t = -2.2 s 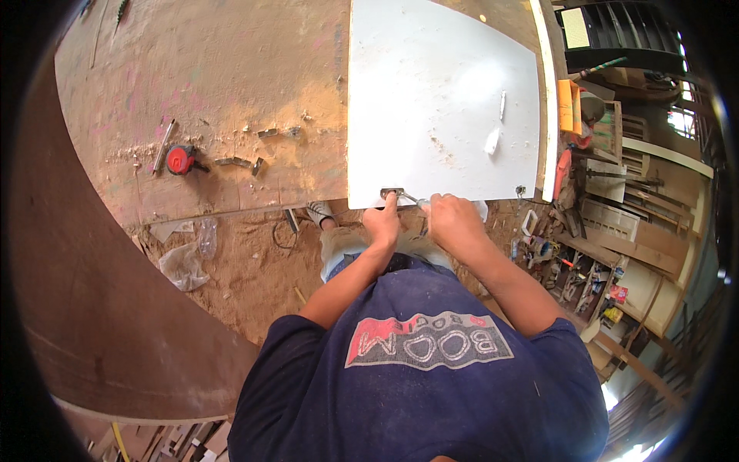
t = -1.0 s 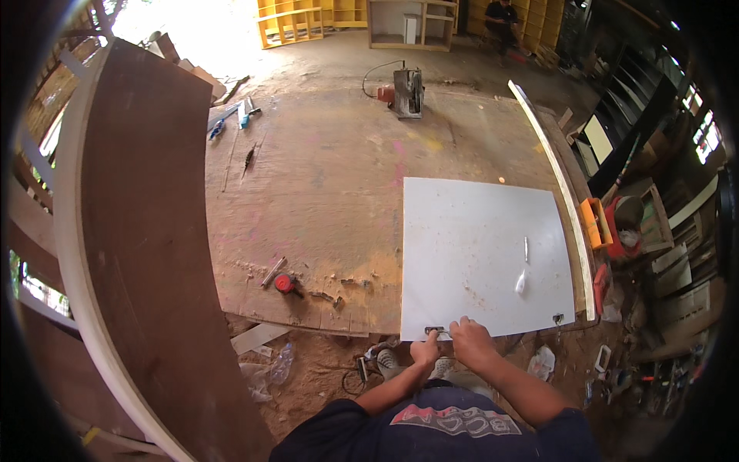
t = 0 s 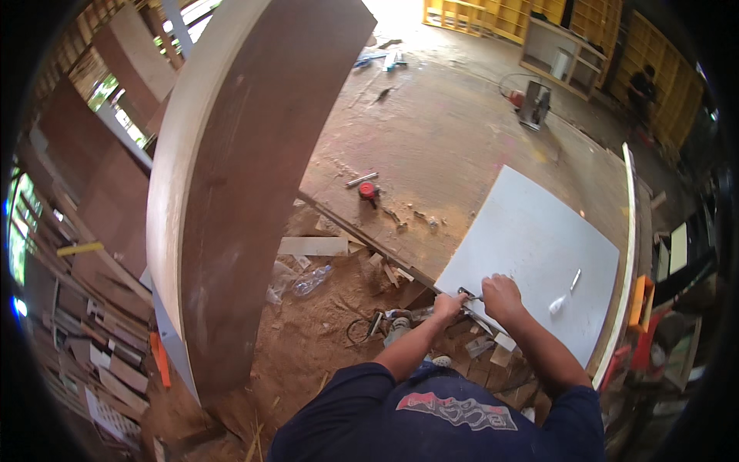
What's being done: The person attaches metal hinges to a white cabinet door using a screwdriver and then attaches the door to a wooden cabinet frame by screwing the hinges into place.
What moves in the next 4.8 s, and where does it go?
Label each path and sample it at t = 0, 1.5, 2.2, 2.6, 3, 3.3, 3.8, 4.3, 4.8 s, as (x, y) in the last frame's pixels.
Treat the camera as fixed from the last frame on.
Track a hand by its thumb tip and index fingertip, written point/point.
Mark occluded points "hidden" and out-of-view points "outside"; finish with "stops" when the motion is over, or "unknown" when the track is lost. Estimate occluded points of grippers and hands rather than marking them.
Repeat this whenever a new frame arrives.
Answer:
right hand: (486, 298)/(491, 291) (490, 296)/(500, 286) (498, 295)/(504, 292) (493, 293)/(504, 293) (488, 289)/(499, 293) (496, 294)/(497, 290) (495, 294)/(503, 288) stops

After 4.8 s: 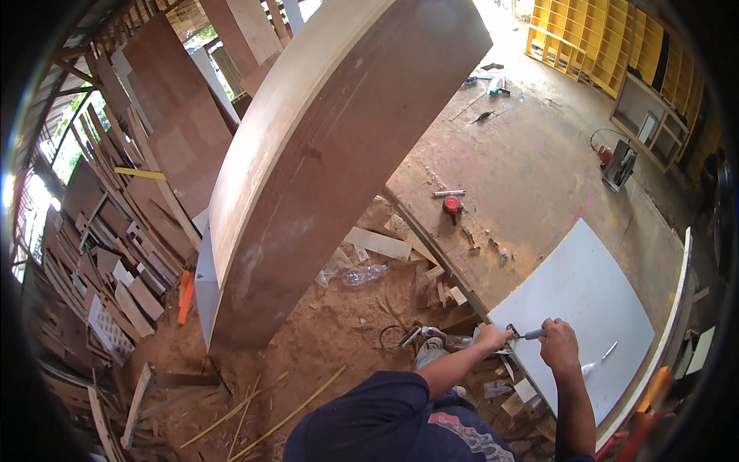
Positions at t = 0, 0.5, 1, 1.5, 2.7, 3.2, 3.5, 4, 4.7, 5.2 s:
left hand: (513, 332)/(500, 341) (511, 333)/(501, 341) (511, 334)/(500, 343) (509, 333)/(500, 340) (507, 334)/(497, 343) (509, 335)/(499, 344) (506, 334)/(498, 341) (509, 335)/(502, 342) (507, 333)/(500, 342) (505, 349)/(500, 350)
right hand: (537, 336)/(550, 331) (538, 335)/(550, 334) (535, 338)/(545, 337) (537, 340)/(548, 332) (535, 334)/(545, 336) (534, 337)/(542, 337) (533, 331)/(543, 337) (537, 331)/(548, 336) (536, 335)/(545, 336) (537, 346)/(546, 353)

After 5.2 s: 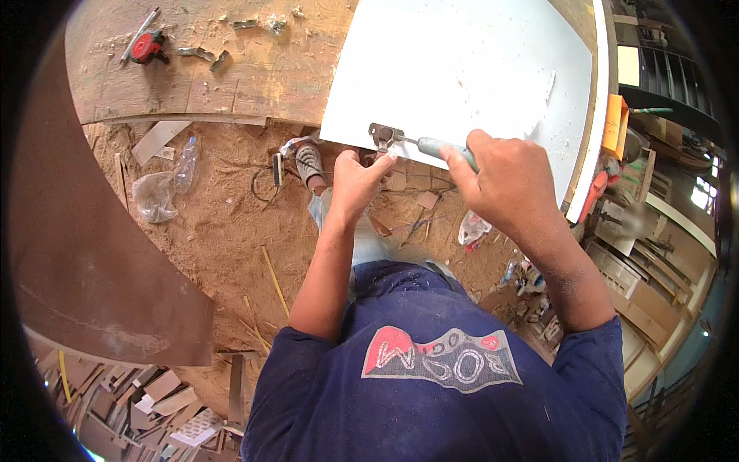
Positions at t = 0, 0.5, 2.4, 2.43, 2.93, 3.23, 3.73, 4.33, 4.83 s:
grey metal-handled screwdriver: (440, 149) (445, 144) (454, 188) (453, 185) (429, 162) (497, 181) (513, 237) (525, 229) (499, 166)
left hand: (394, 157)/(386, 158) (393, 171)/(381, 164) (385, 164)/(387, 172) (385, 164)/(387, 172) (389, 161)/(386, 176) (379, 164)/(364, 170) (451, 145)/(444, 140) (445, 136)/(441, 90) (312, 48)/(306, 38)
right hand: (455, 162)/(480, 165) (460, 165)/(473, 148) (473, 213)/(484, 190) (470, 211)/(482, 188) (446, 185)/(456, 164) (525, 198)/(527, 187) (524, 262)/(514, 246) (525, 254)/(516, 234) (508, 203)/(492, 179)

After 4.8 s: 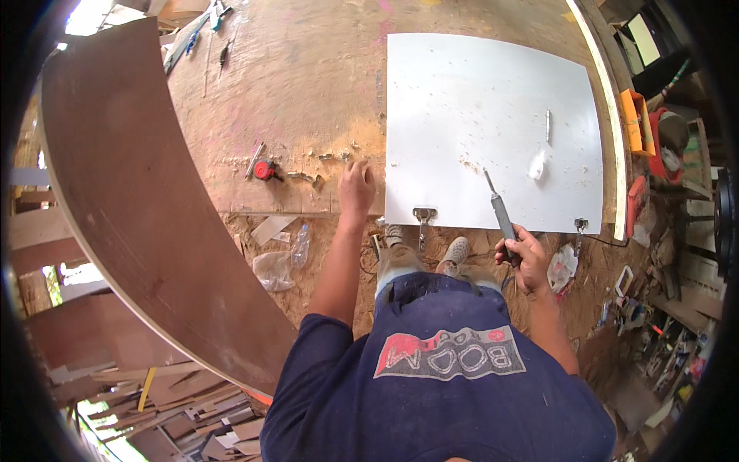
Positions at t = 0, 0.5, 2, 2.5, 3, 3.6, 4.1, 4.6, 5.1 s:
grey metal-handled screwdriver: (502, 216) (469, 239) (423, 264) (424, 247) (425, 240) (419, 236) (421, 234) (427, 235) (418, 230)
left hand: (371, 166)/(366, 159) (384, 115)/(384, 112) (407, 223)/(416, 231) (416, 221)/(427, 227) (417, 220)/(427, 225) (416, 221)/(426, 224) (420, 226)/(428, 230) (422, 222)/(425, 223) (421, 222)/(428, 211)
right hand: (511, 241)/(503, 227) (473, 267)/(474, 251) (424, 279)/(435, 270) (422, 260)/(435, 250) (424, 252)/(434, 243) (418, 252)/(428, 239) (422, 247)/(432, 237) (429, 253)/(438, 241) (422, 245)/(430, 233)

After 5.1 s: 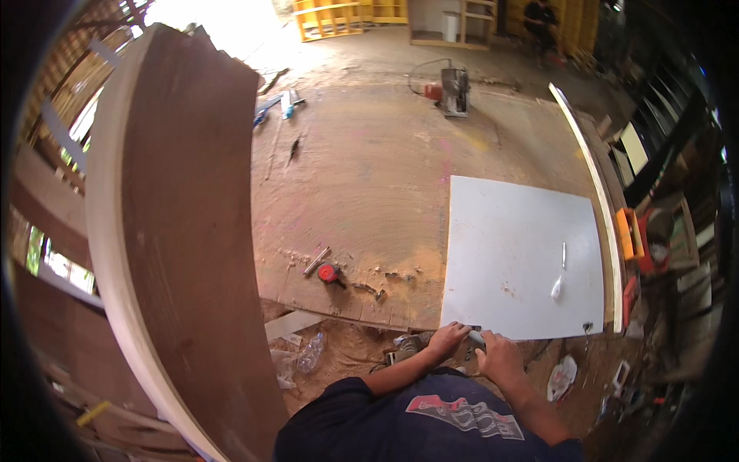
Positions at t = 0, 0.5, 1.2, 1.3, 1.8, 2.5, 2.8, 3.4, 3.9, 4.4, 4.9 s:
left hand: (463, 338)/(470, 328) (464, 328)/(466, 322) (467, 325)/(465, 321) (464, 329)/(461, 322) (462, 325)/(462, 322) (463, 325)/(461, 325) (460, 328)/(456, 327) (461, 328)/(461, 328) (460, 326)/(461, 325) (450, 321)/(451, 320) (460, 328)/(459, 325)
right hand: (480, 351)/(487, 341) (476, 337)/(494, 333) (481, 341)/(486, 336) (472, 346)/(478, 340) (473, 335)/(481, 329) (477, 338)/(483, 332) (475, 340)/(481, 336) (478, 337)/(484, 333) (472, 336)/(480, 330) (469, 335)/(470, 334) (475, 338)/(475, 335)

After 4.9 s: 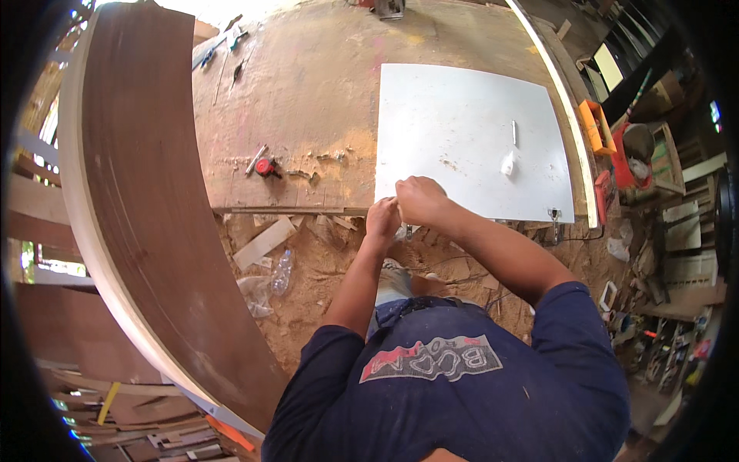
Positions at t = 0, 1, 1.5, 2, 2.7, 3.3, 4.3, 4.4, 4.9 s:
grey metal-handled screwdriver: hidden (422, 212) (420, 220) (412, 223) (417, 229) (416, 225) (415, 224) (421, 230) (414, 235)
left hand: (402, 206)/(402, 204) (420, 213)/(435, 216) (419, 215)/(435, 222) (420, 217)/(433, 227) (419, 217)/(433, 224) (422, 221)/(431, 227) (416, 215)/(426, 219) stops
right hand: (409, 206)/(410, 204) (422, 214)/(427, 210) (417, 221)/(428, 221) (407, 223)/(415, 230) (423, 221)/(424, 223) (416, 225)/(424, 224) (418, 227)/(426, 220) (424, 224)/(422, 224) (415, 227)/(420, 228)

